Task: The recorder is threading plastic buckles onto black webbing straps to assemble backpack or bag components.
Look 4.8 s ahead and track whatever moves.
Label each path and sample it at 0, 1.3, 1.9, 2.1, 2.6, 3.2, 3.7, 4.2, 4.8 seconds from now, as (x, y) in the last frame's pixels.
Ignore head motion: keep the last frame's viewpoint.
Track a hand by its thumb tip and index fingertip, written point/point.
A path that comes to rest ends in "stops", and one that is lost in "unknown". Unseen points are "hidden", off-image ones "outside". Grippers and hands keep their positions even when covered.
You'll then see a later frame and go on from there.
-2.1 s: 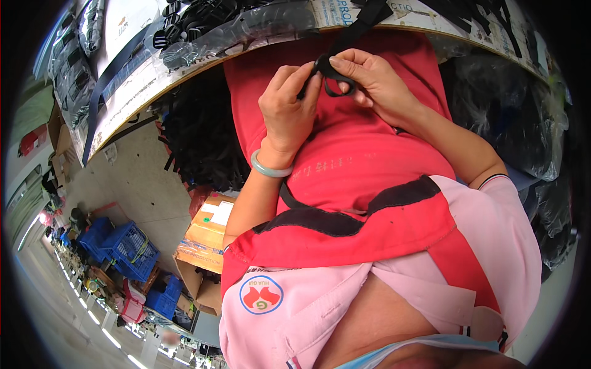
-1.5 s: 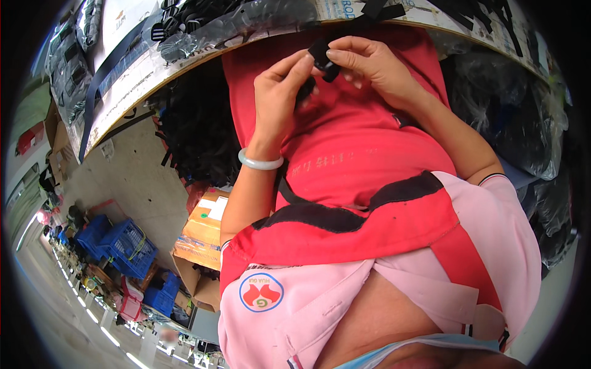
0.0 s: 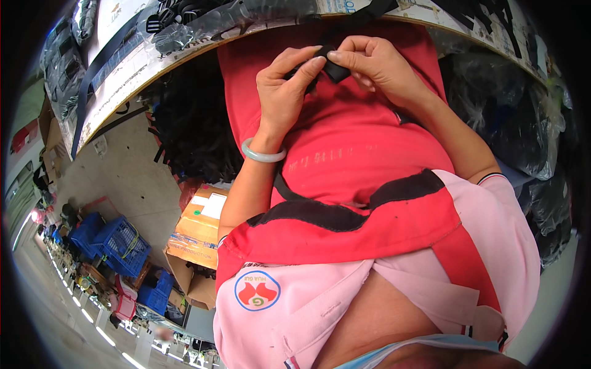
black plastic buckle: hidden (293, 67) (313, 74) (321, 66) (317, 56) (320, 52) (311, 44) (318, 50) (323, 53)
black webbing strap: hidden outside outside outside (358, 83) (356, 83) (346, 71) (327, 61) (328, 72)
handful of black buckles: (305, 81) (268, 102) (296, 101) (304, 94) (288, 79) (291, 78) (302, 85) (312, 85) (304, 84)
left hand: (320, 62)/(321, 51) (256, 79)/(272, 68) (306, 74)/(314, 82) (311, 65)/(319, 70) (313, 68)/(312, 63) (319, 66)/(314, 56) (303, 52)/(318, 55) (315, 57)/(320, 53) (315, 61)/(317, 56)
right hand: (334, 58)/(343, 70) (307, 63)/(306, 70) (381, 16)/outside (397, 20)/(391, 9) (336, 61)/(339, 76) (331, 45)/(320, 51) (328, 51)/(324, 44) (331, 56)/(321, 49) (334, 46)/(330, 45)

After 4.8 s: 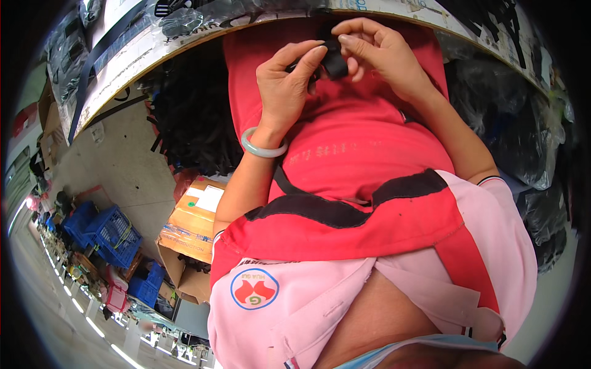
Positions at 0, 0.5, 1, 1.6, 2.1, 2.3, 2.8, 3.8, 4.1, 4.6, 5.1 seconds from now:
black plastic buckle: (331, 46) (195, 133) hidden hidden hidden hidden hidden hidden hidden hidden hidden
black webbing strap: (335, 65) (242, 93) hidden hidden hidden hidden hidden hidden hidden hidden hidden
black plastic buckle: hidden hidden (294, 100) (310, 62) (307, 54) (305, 48) (309, 47) (311, 44) (320, 50) (180, 118) hidden
black webbing strap: outside outside outside outside (333, 31) (343, 59) (354, 67) (329, 60) (329, 65) (213, 107) hidden
left hand: (322, 54)/(324, 49) (173, 143)/(167, 128) (316, 106)/(307, 58) (315, 73)/(317, 70) (307, 63)/(313, 61) (300, 60)/(307, 54) (310, 61)/(306, 52) (309, 50)/(311, 43) (313, 58)/(315, 48) (164, 145)/(163, 136) (280, 69)/(283, 58)
right hand: (342, 40)/(338, 39) (331, 43)/(332, 50) (303, 88)/(305, 95) (321, 59)/(321, 61) (356, 30)/(348, 20) (331, 62)/(324, 53) (337, 45)/(338, 62) (334, 58)/(346, 65) (329, 45)/(332, 56) (319, 50)/(322, 56) (305, 61)/(304, 66)

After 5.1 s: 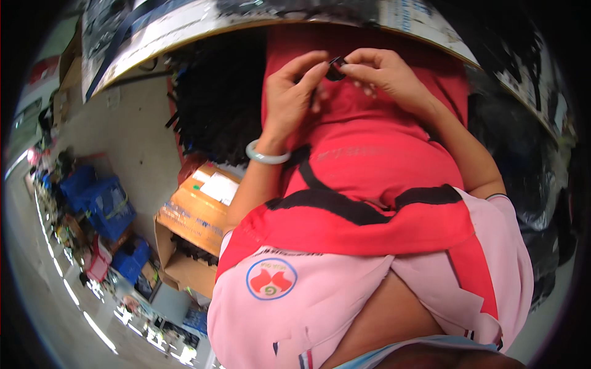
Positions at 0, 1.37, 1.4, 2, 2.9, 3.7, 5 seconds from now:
black plastic buckle: (336, 68) (355, 67) (355, 67) (371, 70) (359, 60) (339, 37) (356, 51)
black webbing strap: hidden outside outside (415, 1) (381, 86) (372, 78) (368, 70)
handful of black buckles: hidden (338, 91) (337, 91) (335, 76) hidden hidden hidden
left hand: (323, 70)/(326, 61) (349, 65)/(356, 74) (350, 66)/(356, 74) (369, 73)/(378, 70) (355, 65)/(362, 65) (340, 49)/(339, 38) (350, 55)/(350, 50)
right hand: (347, 68)/(344, 73) (429, 6)/outside (429, 4)/outside (439, 23)/outside (357, 40)/(361, 36) (361, 48)/(356, 56) (363, 57)/(364, 46)

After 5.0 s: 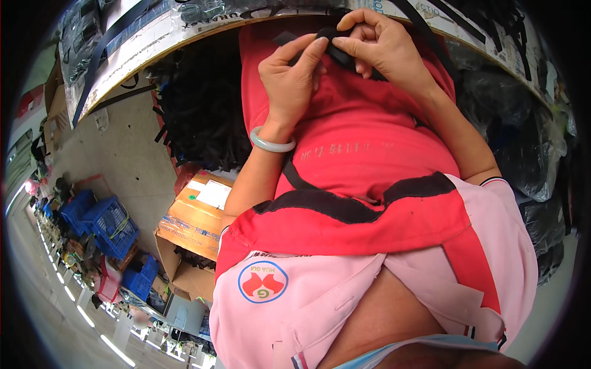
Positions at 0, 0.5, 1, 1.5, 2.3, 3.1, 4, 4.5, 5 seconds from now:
black plastic buckle: (327, 38) (332, 64) (195, 154) hidden hidden hidden hidden hidden hidden
black webbing strap: (342, 55) (368, 72) (177, 123) hidden hidden hidden hidden hidden hidden
black plastic buckle: hidden hidden hidden (292, 81) (305, 58) (317, 51) (318, 42) (317, 54) (174, 128)
black webbing strap: hidden (337, 39) (331, 49) (325, 59) (329, 48) (317, 42) (323, 52) (324, 65) (241, 94)
left hand: (323, 43)/(322, 38) (329, 67)/(328, 58) (321, 75)/(328, 73) (309, 84)/(283, 35) (299, 57)/(311, 69) (309, 61)/(310, 45) (311, 50)/(309, 40) (315, 59)/(315, 48) (175, 140)/(173, 129)
right hand: (336, 43)/(337, 32) (342, 25)/(345, 35) (253, 63)/(247, 48) (327, 46)/(325, 47) (337, 40)/(332, 46) (331, 36)/(322, 43) (328, 44)/(326, 30) (329, 44)/(324, 54) (310, 36)/(312, 44)

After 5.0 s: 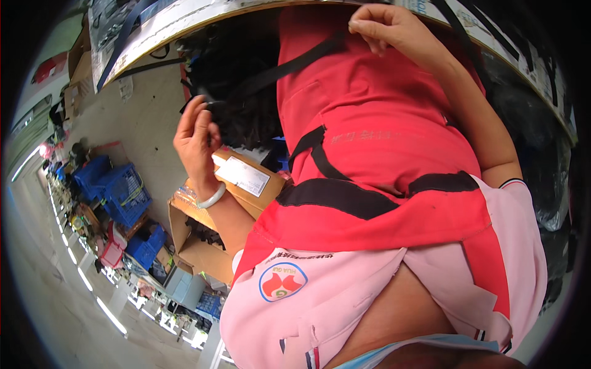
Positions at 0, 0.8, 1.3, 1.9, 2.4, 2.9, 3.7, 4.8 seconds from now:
black plastic buckle: hidden (347, 51) (362, 55) (377, 57) (375, 56) (376, 55) (373, 36) (381, 35)
black webbing strap: (459, 32) (459, 32) (466, 21) hidden hidden hidden hidden hidden
black webbing strap: hidden hidden hidden hidden hidden outside outside (409, 62)
black webbing strap: hidden hidden hidden hidden hidden (452, 10) (466, 7) (466, 7)
left hand: (204, 110)/(204, 99) (349, 62)/(352, 55) (356, 47)/(360, 54) (372, 51)/(375, 54) (369, 50)/(372, 51) (369, 48)/(372, 49) (360, 33)/(366, 35) (374, 47)/(374, 34)
right hand: (354, 25)/(354, 32) (357, 53)/(359, 62) (474, 67)/(459, 65) (480, 22)/(477, 22) outside (463, 21)/(460, 4) outside (395, 27)/(383, 32)

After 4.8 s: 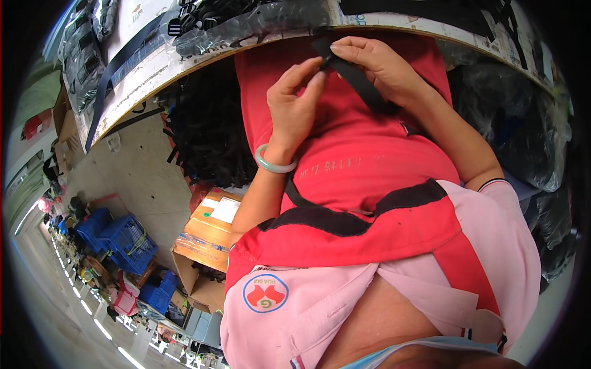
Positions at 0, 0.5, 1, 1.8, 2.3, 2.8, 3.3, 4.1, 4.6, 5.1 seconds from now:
black plastic buckle: (326, 61) (320, 60) (331, 79) hidden hidden hidden hidden hidden hidden hidden
black webbing strap: (358, 81) (337, 77) (333, 95) hidden hidden hidden hidden hidden hidden hidden
black webbing strap: (406, 6) (406, 6) (406, 6) (406, 6) (406, 6) (406, 6) (406, 6) (359, 5) (366, 73) (358, 69)
handful of black buckles: hidden hidden hidden hidden outside (213, 3) (316, 91) (312, 93) (309, 73) (309, 79)
left hand: (323, 75)/(320, 61) (313, 62)/(316, 57) (317, 80)/(318, 72) (217, 85)/(214, 75) outside outside (318, 56)/(337, 66) (313, 59)/(322, 64) (329, 62)/(329, 58) (328, 69)/(322, 61)
right hand: (336, 51)/(327, 58) (341, 73)/(358, 84) (335, 71)/(338, 81) (329, 85)/(330, 86) (328, 81)/(330, 84) (326, 77)/(327, 81) (342, 48)/(333, 49) (376, 3)/outside (350, 50)/(350, 59) (337, 46)/(330, 53)

